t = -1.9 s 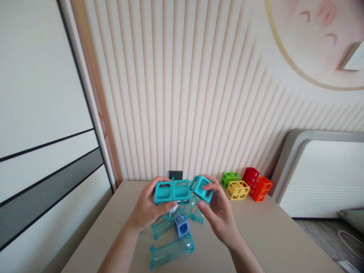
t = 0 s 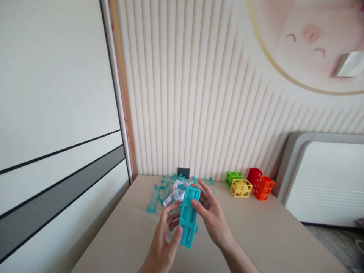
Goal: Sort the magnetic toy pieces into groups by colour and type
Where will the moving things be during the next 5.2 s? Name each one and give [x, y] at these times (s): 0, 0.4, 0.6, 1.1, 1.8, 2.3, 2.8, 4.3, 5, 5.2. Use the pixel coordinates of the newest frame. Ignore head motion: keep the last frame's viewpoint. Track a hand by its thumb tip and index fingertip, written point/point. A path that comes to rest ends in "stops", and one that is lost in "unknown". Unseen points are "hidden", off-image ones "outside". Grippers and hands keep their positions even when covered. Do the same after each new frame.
teal magnetic tile block: [189, 217] [192, 231] [190, 231] [190, 227] [207, 224] [268, 207] [287, 209] stops
left hand: [181, 225]/[179, 205] [185, 213]/[188, 205] [185, 214]/[191, 212] [184, 218]/[187, 212] [210, 231]/[196, 210] [193, 223]/[196, 216] [167, 221]/[170, 223] [163, 221]/[166, 222] stops
right hand: [195, 199]/[197, 178] [195, 215]/[196, 199] [194, 217]/[194, 203] [194, 223]/[190, 209] [209, 239]/[213, 223] [261, 210]/[271, 212] [276, 208]/[289, 211] [240, 185]/[241, 178] [259, 182]/[260, 176] [269, 190]/[283, 182]

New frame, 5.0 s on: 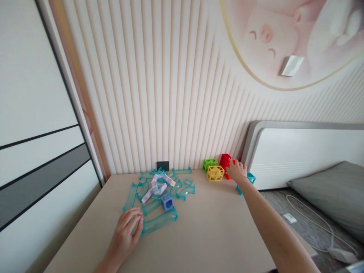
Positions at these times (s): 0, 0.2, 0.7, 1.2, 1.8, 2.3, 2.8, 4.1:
blue magnetic tile block: [167, 202] [167, 202] [167, 202] [167, 202] [168, 202] [170, 203] [175, 199] [171, 199]
left hand: [140, 219]/[144, 220] [140, 218]/[143, 219] [139, 217]/[143, 217] [144, 221]/[147, 219] [151, 236]/[159, 225] [157, 222]/[162, 201] [163, 220]/[165, 202] [163, 218]/[165, 199]
right hand: [228, 165]/[229, 160] [235, 171]/[245, 162] [238, 184]/[255, 182] [223, 187]/[230, 180] [168, 206]/[167, 200] [171, 204]/[170, 199] [174, 199]/[176, 198] [177, 204]/[178, 204]

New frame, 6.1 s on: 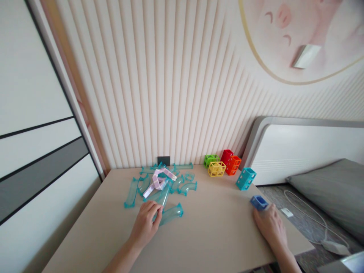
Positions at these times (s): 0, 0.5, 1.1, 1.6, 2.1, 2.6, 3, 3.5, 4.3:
lilac and white snake puzzle: [159, 180] [159, 180] [157, 182] [167, 165] [169, 150] [179, 154] [180, 156] [179, 155] [182, 160]
left hand: [161, 209]/[162, 212] [164, 216]/[167, 204] [167, 226]/[170, 209] [155, 173]/[155, 168] [166, 160]/[167, 161] [171, 165]/[175, 163] [165, 165]/[169, 169] [167, 167]/[171, 173] [173, 170]/[175, 170]
right hand: [257, 207]/[270, 206] [187, 188]/[185, 181] [169, 177]/[167, 178] [177, 162]/[176, 161] [175, 164]/[189, 147] [174, 166]/[174, 157] [192, 154]/[180, 161] [195, 151]/[189, 155] [180, 160]/[179, 159]

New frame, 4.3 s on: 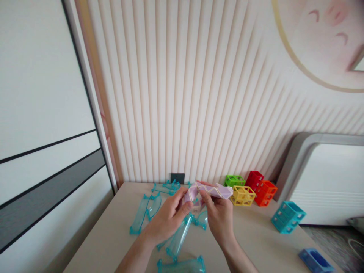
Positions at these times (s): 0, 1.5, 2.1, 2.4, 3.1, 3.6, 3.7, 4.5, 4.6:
lilac and white snake puzzle: [205, 192] [209, 200] [201, 203] [201, 204] [225, 226] [191, 192] [181, 193] [189, 203] [189, 199]
left hand: [192, 200]/[193, 199] [191, 209]/[202, 207] [185, 205]/[189, 197] [187, 206]/[191, 198] [181, 197]/[189, 193] [177, 204]/[176, 199] [174, 203]/[174, 200] [179, 206]/[180, 203] [178, 202]/[181, 198]
right hand: [200, 188]/[199, 185] [208, 183]/[209, 207] [197, 215]/[193, 190] [192, 210]/[191, 206] [196, 199]/[199, 220] [201, 190]/[206, 210] [204, 193]/[205, 203] [189, 210]/[193, 200] [189, 204]/[194, 198]

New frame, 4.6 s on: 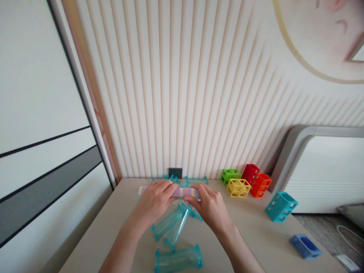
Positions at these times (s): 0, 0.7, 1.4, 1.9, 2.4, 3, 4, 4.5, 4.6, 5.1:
lilac and white snake puzzle: [184, 192] [187, 202] [191, 202] [184, 190] [191, 206] [180, 188] [179, 196] [167, 204] [163, 206] [158, 210]
left hand: [174, 195]/[177, 191] [177, 205]/[179, 199] [177, 200]/[182, 193] [178, 196]/[174, 187] [184, 204]/[184, 199] [171, 188]/[181, 182] [181, 199]/[179, 191] [184, 203]/[187, 182] [180, 202]/[189, 186] [164, 208]/[180, 204]
right hand: [185, 197]/[190, 191] [183, 212]/[188, 201] [193, 211]/[199, 216] [193, 193]/[192, 198] [191, 214]/[202, 225] [193, 185]/[187, 189] [190, 202]/[186, 180] [192, 194]/[186, 183] [191, 192]/[186, 188] [185, 199]/[176, 199]

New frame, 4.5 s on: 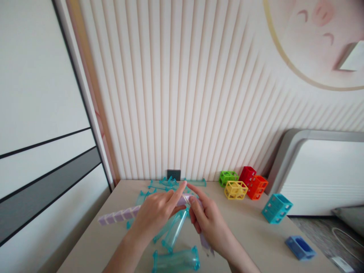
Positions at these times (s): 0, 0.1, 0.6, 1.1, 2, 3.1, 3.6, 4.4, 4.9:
lilac and white snake puzzle: [165, 205] [162, 207] [156, 212] [152, 216] [145, 230] [248, 231] [237, 221] [236, 226] [236, 226]
left hand: [182, 204]/[185, 183] [178, 203]/[187, 187] [162, 209]/[178, 205] [160, 209]/[172, 203] [164, 233]/[170, 226] [202, 211]/[206, 212] [174, 223]/[176, 229] [159, 223]/[162, 224] [159, 223]/[162, 225]
right hand: [190, 195]/[184, 184] [189, 193]/[184, 189] [183, 200]/[174, 200] [184, 231]/[181, 216] [188, 244]/[184, 241] outside [261, 266]/outside [256, 270]/[251, 264] [255, 268]/[252, 262]

